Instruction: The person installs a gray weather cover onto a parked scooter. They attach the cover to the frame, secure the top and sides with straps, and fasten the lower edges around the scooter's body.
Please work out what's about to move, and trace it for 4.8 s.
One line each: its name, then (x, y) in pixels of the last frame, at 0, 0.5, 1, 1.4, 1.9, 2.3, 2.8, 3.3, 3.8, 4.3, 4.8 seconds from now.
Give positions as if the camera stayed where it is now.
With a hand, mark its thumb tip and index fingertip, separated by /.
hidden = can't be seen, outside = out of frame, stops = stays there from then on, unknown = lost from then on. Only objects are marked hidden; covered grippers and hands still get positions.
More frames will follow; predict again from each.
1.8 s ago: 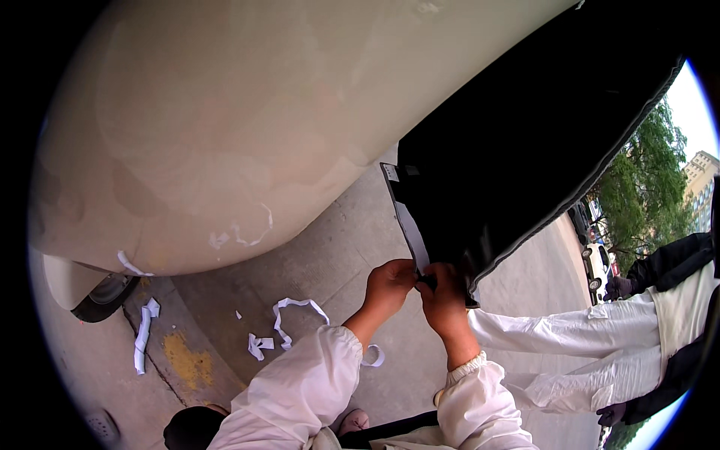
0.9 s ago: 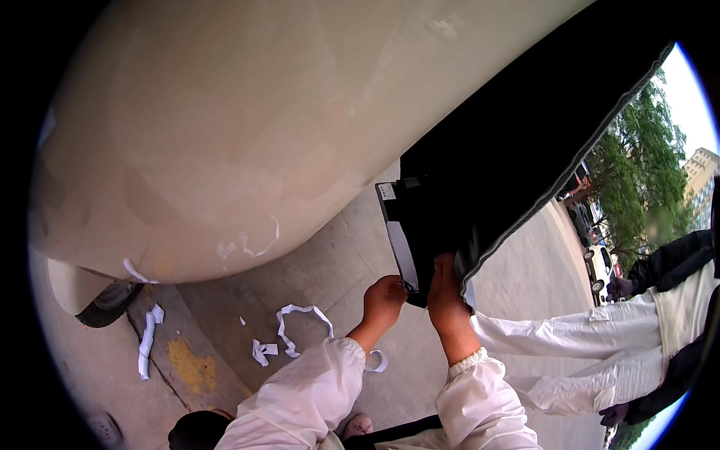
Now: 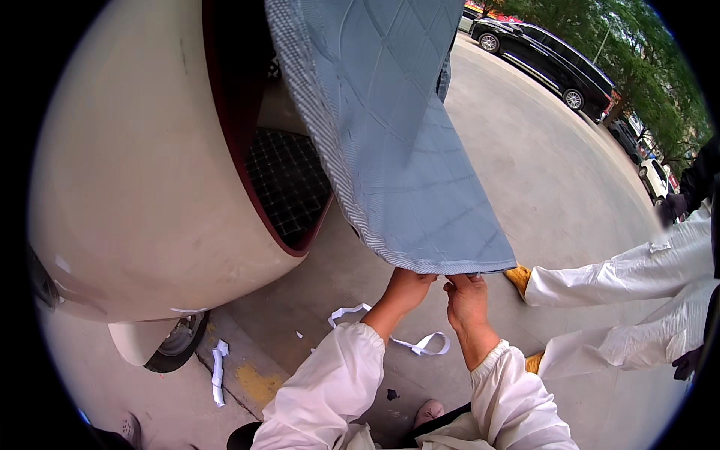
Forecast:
gray weather cover: (388, 124) (335, 84) (349, 71) (350, 74) (346, 74) (345, 76) (344, 72) (338, 92) (357, 126) (378, 120) (431, 145)
left hand: (439, 265)/(438, 258) (446, 258)/(445, 249) (440, 261)/(443, 249) (434, 262)/(434, 250) (440, 259)/(442, 250) (435, 260)/(434, 246) (436, 258)/(434, 245) (438, 262)/(437, 251) (438, 257)/(438, 252) (425, 243)/(429, 246) (394, 213)/(399, 213)
right hand: (449, 268)/(450, 262) (447, 265)/(444, 269) (442, 269)/(440, 261) (444, 267)/(439, 263) (444, 267)/(442, 262) (443, 267)/(441, 259) (444, 269)/(441, 263) (450, 268)/(448, 268) (453, 265)/(454, 264) (452, 266)/(456, 265) (460, 266)/(465, 260)

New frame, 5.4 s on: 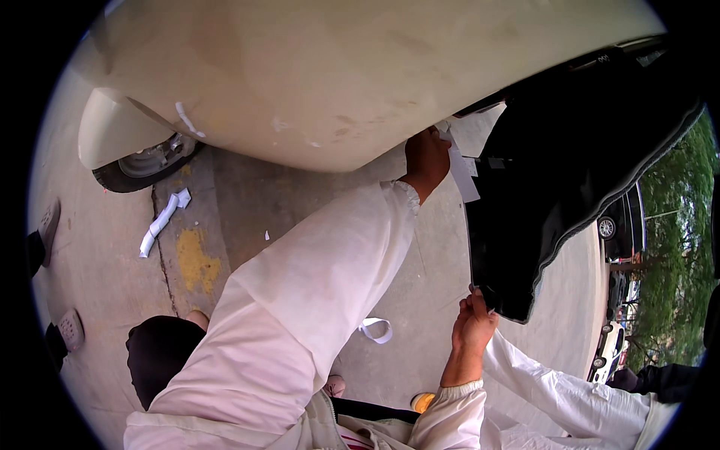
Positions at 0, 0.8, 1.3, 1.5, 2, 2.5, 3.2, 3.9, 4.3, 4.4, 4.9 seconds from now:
gray weather cover: (557, 169) (584, 94) (645, 97) hidden hidden hidden hidden hidden hidden hidden hidden
white adhesive backing strip: (461, 172) (462, 303) (453, 383) stops
left hand: (436, 132)/(437, 133) (380, 225)/(387, 213) (407, 260)/(405, 180) (426, 269)/(434, 190) (448, 415)/(445, 384) unknown
right hand: (474, 291)/(481, 288) (428, 278)/(436, 268) (381, 242)/(399, 225) (356, 268)/(377, 252) (606, 207)/(599, 213) unknown

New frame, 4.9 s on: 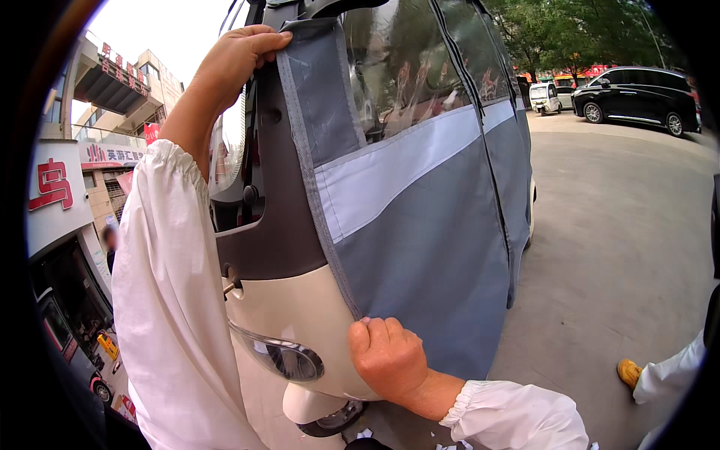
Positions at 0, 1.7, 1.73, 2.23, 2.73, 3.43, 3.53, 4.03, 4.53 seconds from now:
gray weather cover: (422, 208) (417, 224) (418, 225) (418, 277) (415, 275) (417, 300) (404, 307) (419, 295) (425, 292)
left hand: (287, 37)/(285, 49) (376, 206)/(394, 145) (376, 205)/(393, 145) (379, 295)/(397, 244) (367, 291)/(390, 252) (320, 325)/(370, 248) (316, 315)/(356, 255) (366, 384)/(386, 352) (345, 363)/(385, 353)
right hand: (371, 323)/(370, 340) (366, 323)/(361, 339) (366, 322)/(361, 338) (365, 371)/(375, 355) (401, 377)/(406, 371) (388, 378)/(390, 382) (380, 380)/(384, 386) (377, 386)/(384, 376) (448, 394)/(430, 395)

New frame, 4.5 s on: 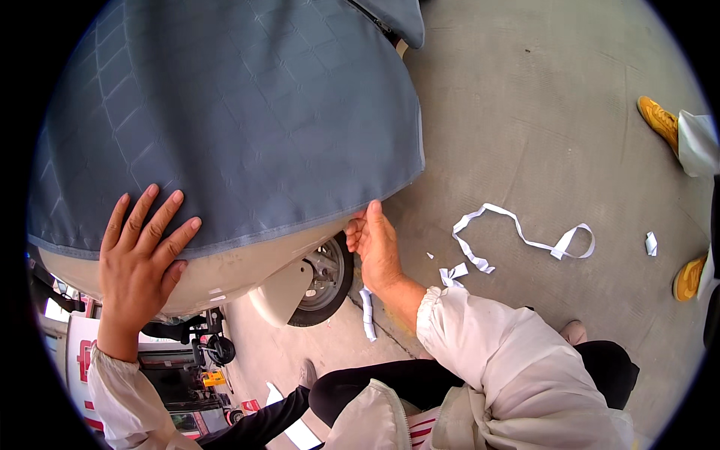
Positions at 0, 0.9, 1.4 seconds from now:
gray weather cover: (225, 101) (252, 123) (245, 136)
left hand: (173, 263)/(191, 220) (224, 255)/(259, 223) (225, 261)/(257, 234)
right hand: (374, 204)/(353, 218) (420, 174)/(413, 189) (382, 182)/(375, 195)

